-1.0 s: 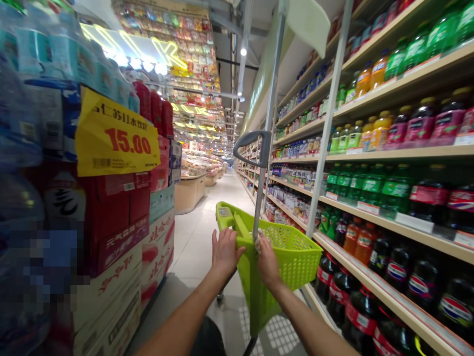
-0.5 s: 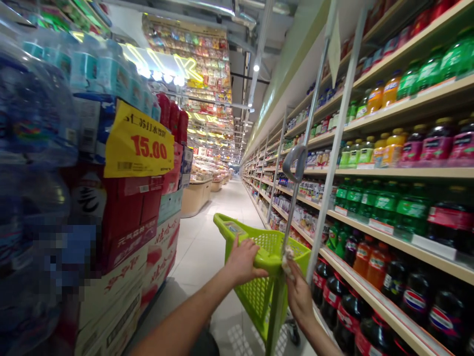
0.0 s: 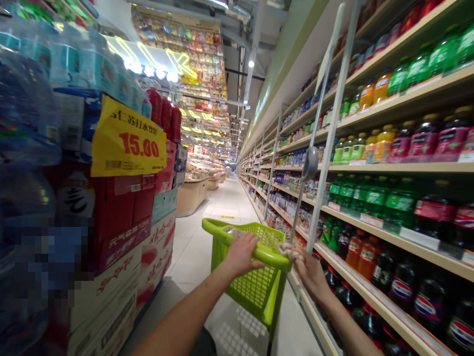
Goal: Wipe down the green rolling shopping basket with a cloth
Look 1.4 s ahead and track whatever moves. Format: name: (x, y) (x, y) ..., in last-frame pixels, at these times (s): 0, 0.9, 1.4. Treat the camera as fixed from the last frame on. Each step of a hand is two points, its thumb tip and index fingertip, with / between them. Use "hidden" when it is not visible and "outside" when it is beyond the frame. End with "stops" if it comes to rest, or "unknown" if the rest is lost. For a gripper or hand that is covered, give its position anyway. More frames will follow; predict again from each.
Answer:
whitish wiping cloth: (291, 253) (297, 243) (283, 244)
left hand: (264, 267)/(260, 242) (253, 258)/(265, 242) unknown
right hand: (295, 257)/(287, 252) (294, 255)/(289, 241) (278, 252)/(286, 228)

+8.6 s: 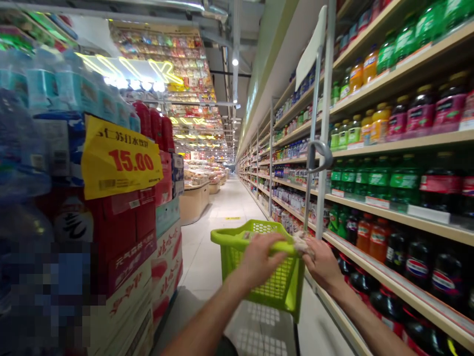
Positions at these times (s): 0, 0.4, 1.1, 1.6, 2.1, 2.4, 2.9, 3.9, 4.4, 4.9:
green rolling shopping basket with flag: (259, 265) (265, 263) stops
whitish wiping cloth: (301, 244) (308, 239) (281, 237) (259, 239) (248, 228) (262, 237) (252, 235) (284, 239) (287, 239) (289, 242)
left hand: (271, 247)/(271, 238) (258, 246)/(255, 233) (268, 239)/(265, 228) (250, 240)/(256, 230) (252, 234)/(247, 223) (258, 238)/(259, 232) (248, 234)/(250, 231) (279, 240)/(282, 235) (279, 242)/(284, 233) (284, 246)/(289, 236)
right hand: (300, 253)/(295, 242) (309, 247)/(303, 237) (289, 243)/(285, 224) (296, 253)/(292, 240) (292, 252)/(289, 241) (293, 254)/(290, 242) (296, 254)/(293, 242) (296, 255)/(293, 243) (299, 256)/(295, 243) (302, 256)/(298, 243)

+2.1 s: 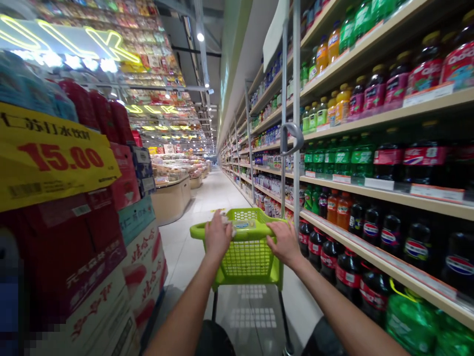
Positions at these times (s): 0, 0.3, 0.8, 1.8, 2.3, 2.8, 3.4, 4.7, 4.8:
whitish wiping cloth: (224, 220) (239, 226) (229, 226) (260, 225) (263, 224) (265, 227) (244, 218) (291, 218) (289, 216)
left hand: (229, 224)/(223, 214) (234, 227)/(235, 221) (224, 225)/(227, 222) (255, 226)/(258, 221) (255, 228)/(259, 219) (260, 231)/(265, 221) (239, 225)/(238, 219) (249, 236)/(245, 225) (249, 235)/(244, 224)
right hand: (268, 236)/(265, 226) (269, 237)/(266, 226) (272, 237)/(269, 226) (272, 238)/(269, 227) (275, 238)/(271, 226) (277, 237)/(273, 226) (240, 232)/(236, 224) (288, 220)/(283, 218) (289, 220)/(284, 217)

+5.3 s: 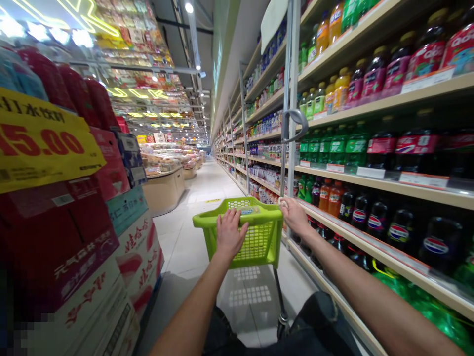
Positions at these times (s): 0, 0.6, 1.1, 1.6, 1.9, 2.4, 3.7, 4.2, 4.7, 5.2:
whitish wiping cloth: (283, 203) (266, 212) (264, 211) (259, 208) (276, 204) (254, 210) (243, 207) stops
left hand: (246, 223)/(241, 211) (247, 223)/(243, 212) (252, 224)/(247, 212) (239, 224)/(235, 212) (231, 228)/(228, 214) (253, 214)/(252, 205) (247, 218)/(252, 212) (252, 215)/(256, 211) (252, 215)/(256, 210) (256, 214)/(259, 210)
right hand: (280, 208)/(274, 202) (268, 214)/(262, 206) (267, 212)/(261, 206) (262, 215)/(256, 205) (273, 209)/(268, 200) (251, 227)/(251, 200) (265, 226)/(262, 210) stops

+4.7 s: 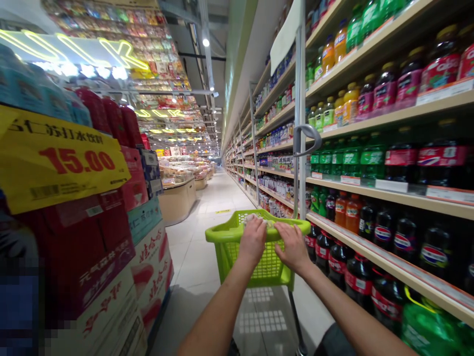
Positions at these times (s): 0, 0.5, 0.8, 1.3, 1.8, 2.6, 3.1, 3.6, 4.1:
whitish wiping cloth: (256, 220) (257, 219) (236, 236) (223, 239) (248, 227) (277, 225) (271, 229) (280, 226) (278, 215)
left hand: (263, 229)/(266, 224) (267, 228)/(270, 224) (238, 229)/(240, 226) (224, 230)/(227, 226) (236, 210)/(243, 211) (235, 230)/(232, 236) (235, 232)/(231, 234) (241, 233)/(235, 234) (245, 235)/(238, 234)
right hand: (278, 243)/(273, 225) (279, 243)/(275, 225) (281, 243)/(275, 224) (282, 243)/(276, 225) (249, 236)/(245, 216) (279, 227)/(271, 221) (275, 230)/(267, 223) (280, 229)/(275, 220) (282, 214)/(278, 205)

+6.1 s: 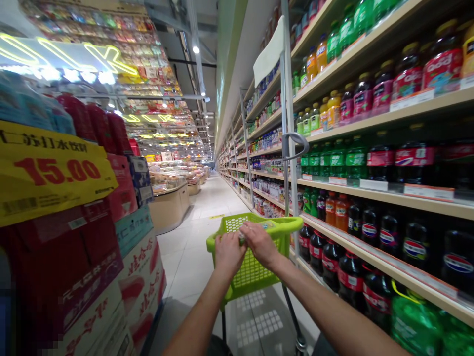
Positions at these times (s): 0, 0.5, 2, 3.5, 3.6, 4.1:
green rolling shopping basket with flag: (252, 257) (252, 257) (245, 266) (246, 265) (246, 265) (247, 260)
whitish wiping cloth: (243, 237) (249, 229) (283, 224) (271, 269) (271, 272) (274, 255)
left hand: (244, 241)/(239, 238) (244, 244)/(235, 245) (259, 271)/(256, 243) (278, 276)/(281, 281) (277, 275)/(283, 281) (257, 263)/(255, 243)
right hand: (252, 234)/(243, 226) (256, 232)/(248, 224) (288, 231)/(277, 222) (276, 280)/(267, 263) (275, 292)/(268, 268) (282, 271)/(273, 273)

